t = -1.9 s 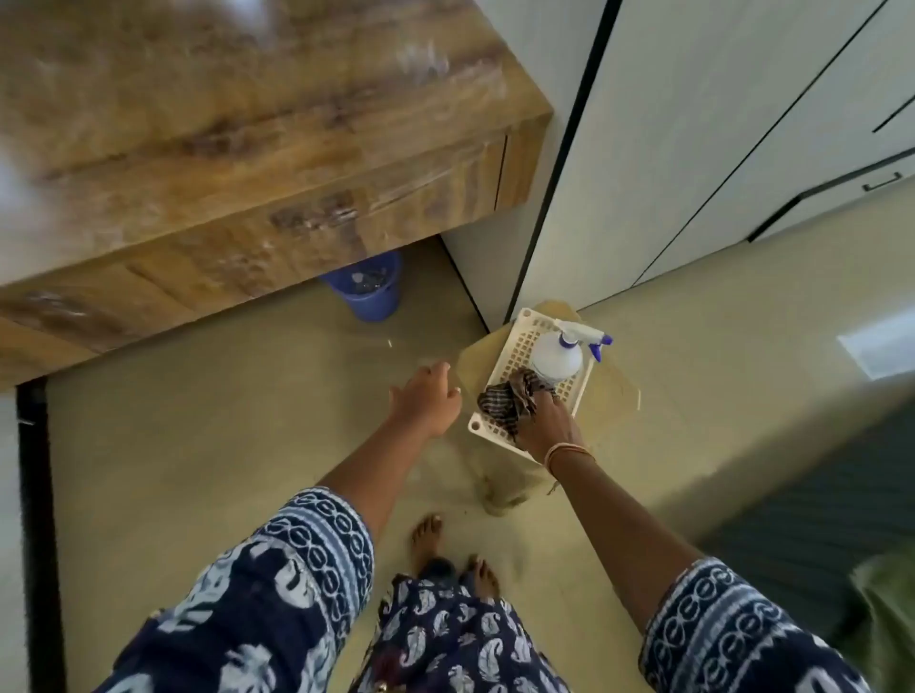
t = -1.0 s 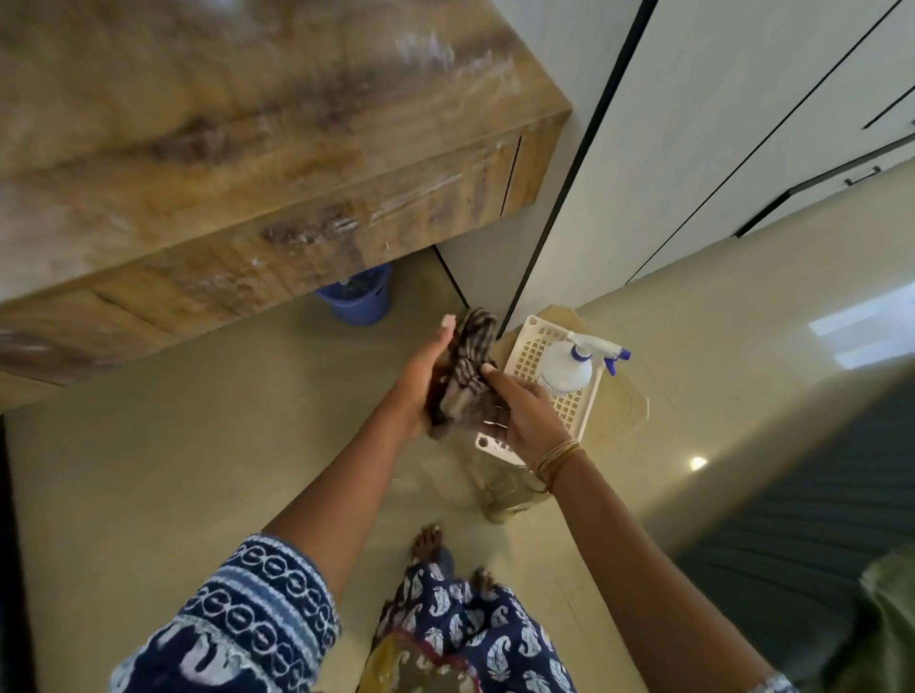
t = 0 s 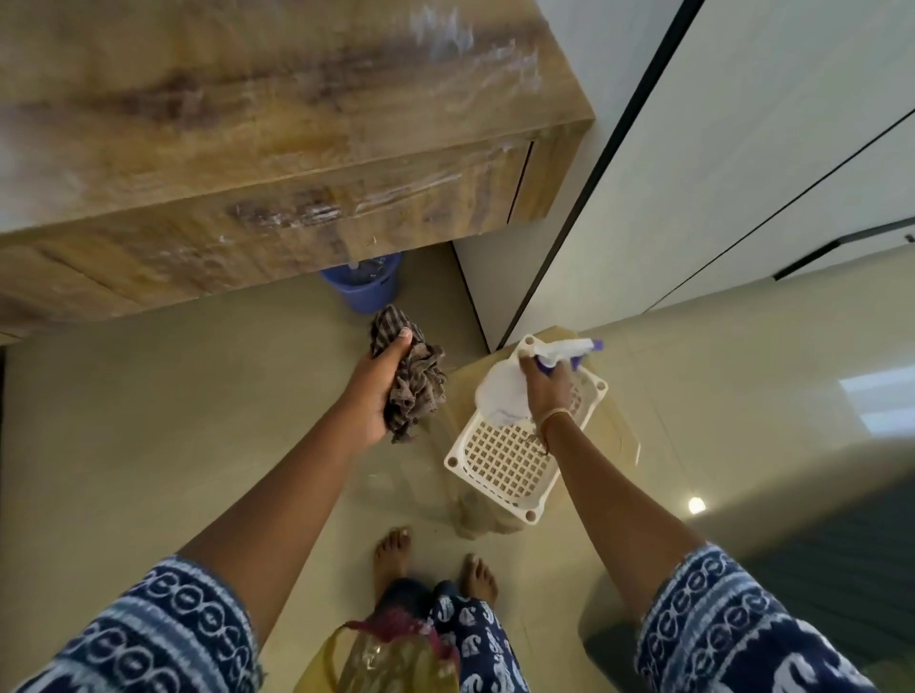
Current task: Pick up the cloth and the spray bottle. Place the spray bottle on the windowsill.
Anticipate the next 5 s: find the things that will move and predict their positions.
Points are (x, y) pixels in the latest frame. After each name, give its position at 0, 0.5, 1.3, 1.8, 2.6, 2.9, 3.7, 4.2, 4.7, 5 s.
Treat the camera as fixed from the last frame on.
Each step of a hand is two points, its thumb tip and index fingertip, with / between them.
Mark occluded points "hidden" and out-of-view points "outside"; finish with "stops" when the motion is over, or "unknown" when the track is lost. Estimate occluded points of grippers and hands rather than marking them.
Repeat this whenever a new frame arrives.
dark checkered cloth: (410, 374) (143, 335) outside outside outside outside outside outside outside outside
white spray bottle with blue trigger: (513, 386) (405, 410) outside outside outside outside outside outside outside outside
left hand: (409, 333)/(419, 346) (74, 247)/(176, 281) outside outside outside outside outside outside outside outside
right hand: (520, 353)/(525, 358) (308, 273)/(318, 323) outside outside outside outside outside outside outside outside

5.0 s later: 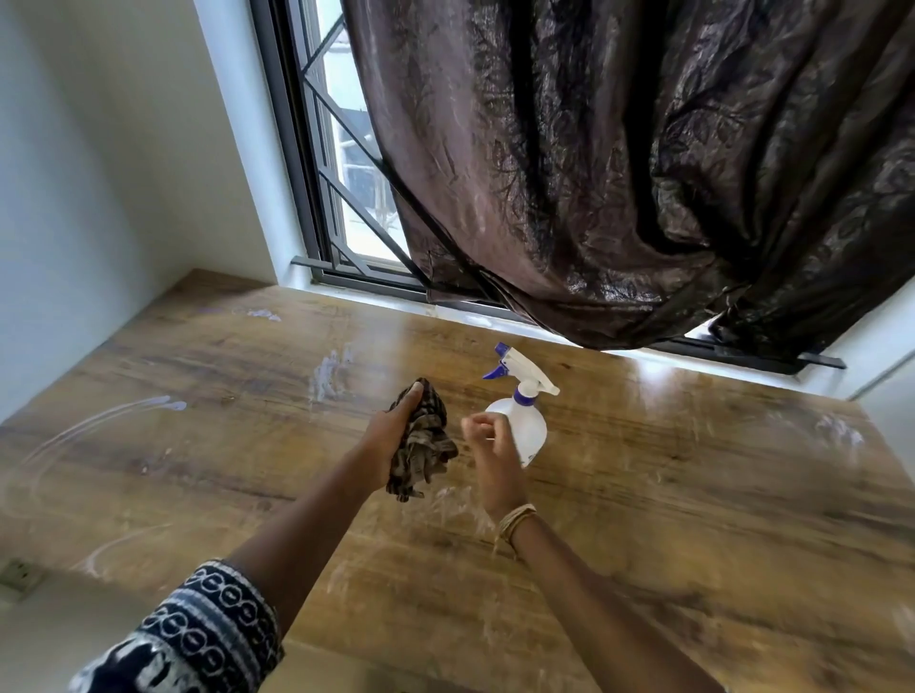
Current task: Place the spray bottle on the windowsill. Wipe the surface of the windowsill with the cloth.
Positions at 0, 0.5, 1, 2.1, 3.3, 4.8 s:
dark checkered cloth: (420, 442) (387, 473) (293, 471) (207, 365) (202, 286) (199, 278)
left hand: (428, 386)/(436, 421) (364, 418)/(379, 445) (182, 456)/(202, 467) (93, 412)/(98, 399) (137, 354)/(134, 336) (141, 356)/(137, 335)
right hand: (460, 413)/(460, 423) (377, 453)/(373, 456) (261, 445)/(281, 449) (205, 380)/(201, 354) (202, 296)/(202, 277) (206, 287)/(207, 272)

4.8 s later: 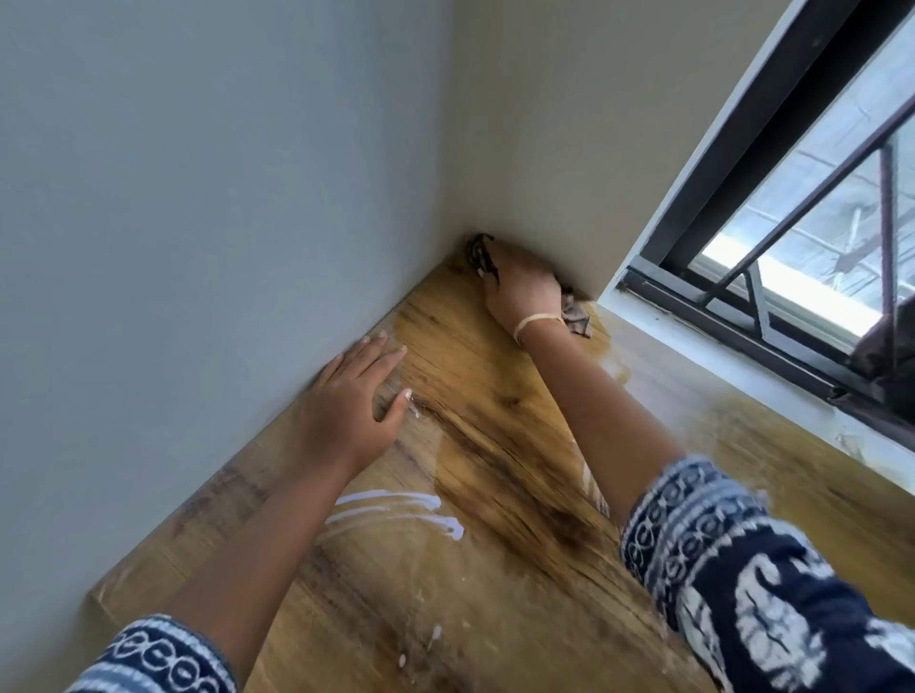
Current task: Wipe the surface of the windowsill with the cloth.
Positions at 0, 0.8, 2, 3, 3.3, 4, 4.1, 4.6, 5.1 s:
dark checkered cloth: (486, 257) (517, 323) (427, 363) (448, 280) (324, 430) (374, 342) (323, 472) (468, 254) (541, 333)
left hand: (401, 391)/(399, 346) (403, 391)/(399, 346) (378, 418)/(369, 371) (258, 524)/(261, 458) stops
right hand: (495, 278)/(497, 247) (539, 343)/(542, 309) (420, 405)/(422, 361) (451, 298)/(450, 264) (341, 455)/(310, 417) (372, 396)/(371, 361) (345, 498)/(324, 462) (464, 276)/(474, 253) (549, 354)/(539, 317)

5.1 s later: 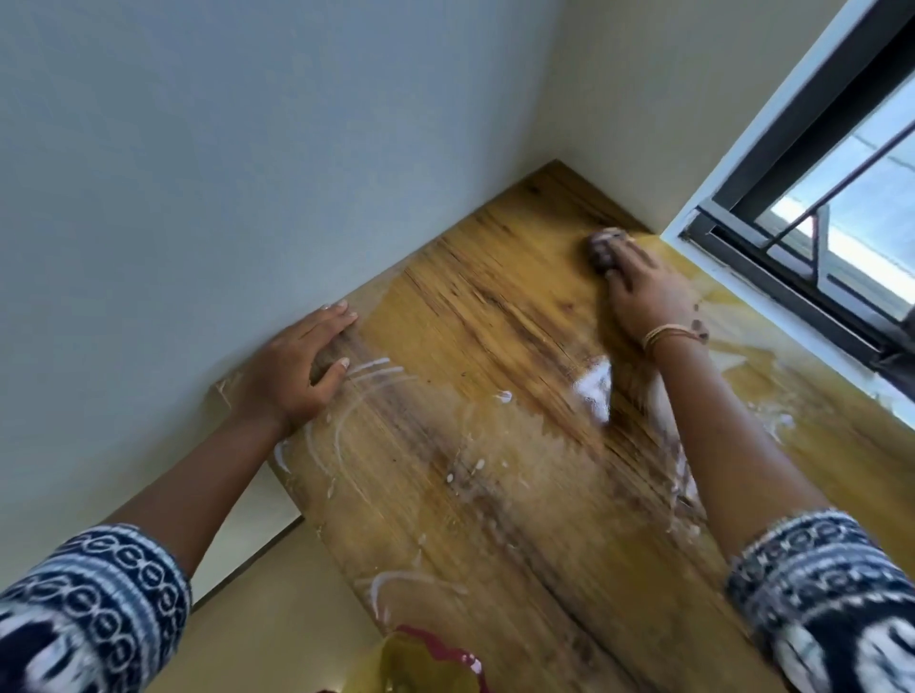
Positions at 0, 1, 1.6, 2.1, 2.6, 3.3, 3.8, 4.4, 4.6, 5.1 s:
dark checkered cloth: (605, 251) (500, 363) (678, 305) (381, 377) (326, 318) (451, 236) (231, 392) (292, 529) (258, 376) (348, 576)
left hand: (343, 361)/(352, 312) (343, 360)/(352, 314) (344, 361)/(352, 313) (254, 436)/(240, 386) (208, 479)/(227, 393) (211, 484)/(219, 400) (187, 474)/(209, 444) (190, 441)/(213, 420) (196, 428)/(224, 415) (247, 418)/(252, 412)
right hand: (609, 270)/(605, 237) (502, 394)/(505, 351) (649, 318)/(681, 295) (425, 360)/(390, 333) (323, 363)/(334, 309) (432, 268)/(452, 234) (244, 435)/(228, 394) (320, 511)/(272, 517) (300, 376)/(248, 364) (383, 548)/(319, 556)

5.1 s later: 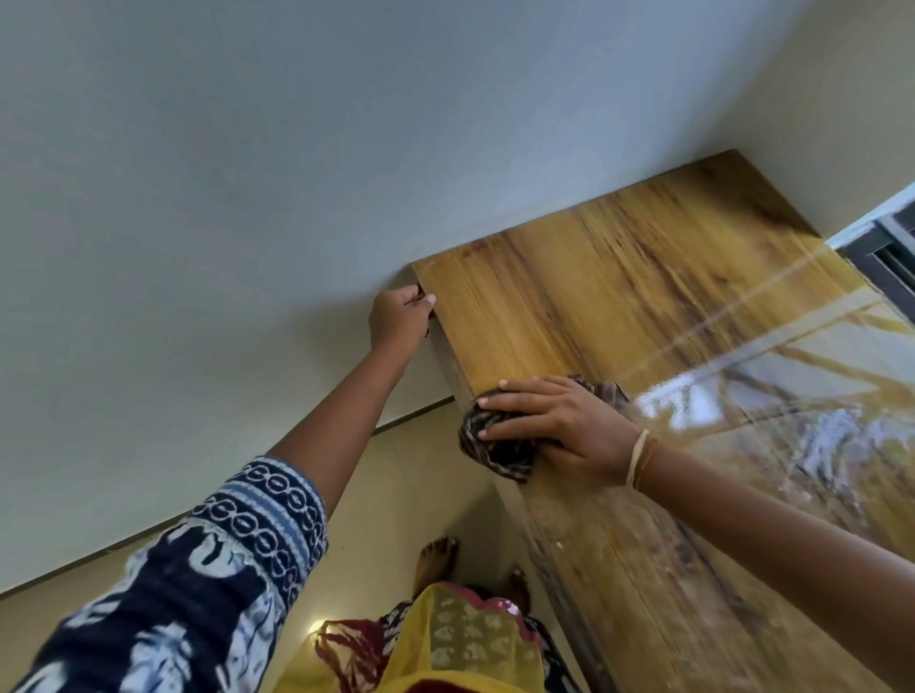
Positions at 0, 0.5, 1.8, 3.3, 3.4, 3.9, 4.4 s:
dark checkered cloth: (499, 436) (483, 256) (639, 189) (742, 357) (766, 355) (632, 460) (707, 429)
left hand: (429, 298)/(432, 296) (417, 298)/(426, 290) (446, 319)/(442, 313) (506, 429)/(498, 402) (512, 444)/(495, 412) (537, 505)/(483, 431) (540, 500)/(498, 437)
right hand: (531, 423)/(478, 414) (507, 273)/(481, 246) (631, 213)/(639, 193) (756, 386)/(754, 345) (763, 384)/(772, 349) (662, 482)/(641, 444) (706, 477)/(697, 433)

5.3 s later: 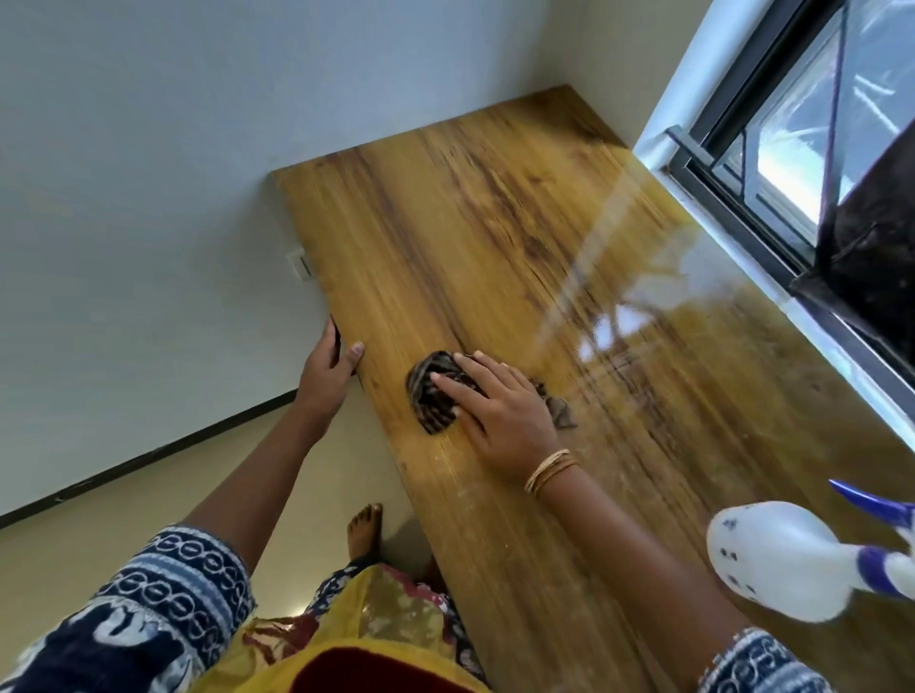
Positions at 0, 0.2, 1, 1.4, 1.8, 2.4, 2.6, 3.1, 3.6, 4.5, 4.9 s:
dark checkered cloth: (436, 390) (533, 299) (536, 312) (549, 321) (454, 329) (591, 311) (453, 405) (706, 331) (657, 267) (712, 249) (488, 292)
left hand: (360, 341)/(339, 307) (358, 342)/(339, 309) (354, 340)/(334, 311) (355, 345)/(336, 313) (356, 349)/(336, 316) (383, 357)/(383, 303) (436, 363)/(454, 315) (582, 357)/(607, 314) (620, 353)/(634, 299) (566, 316)/(574, 266) (473, 301)/(477, 263)
right hand: (459, 408)/(444, 374) (554, 318)/(544, 287) (539, 343)/(548, 307) (559, 344)/(562, 312) (457, 356)/(468, 323) (580, 335)/(606, 313) (464, 436)/(469, 397) (711, 351)/(730, 331) (657, 290)/(668, 264) (706, 272)/(726, 253) (480, 330)/(480, 297)

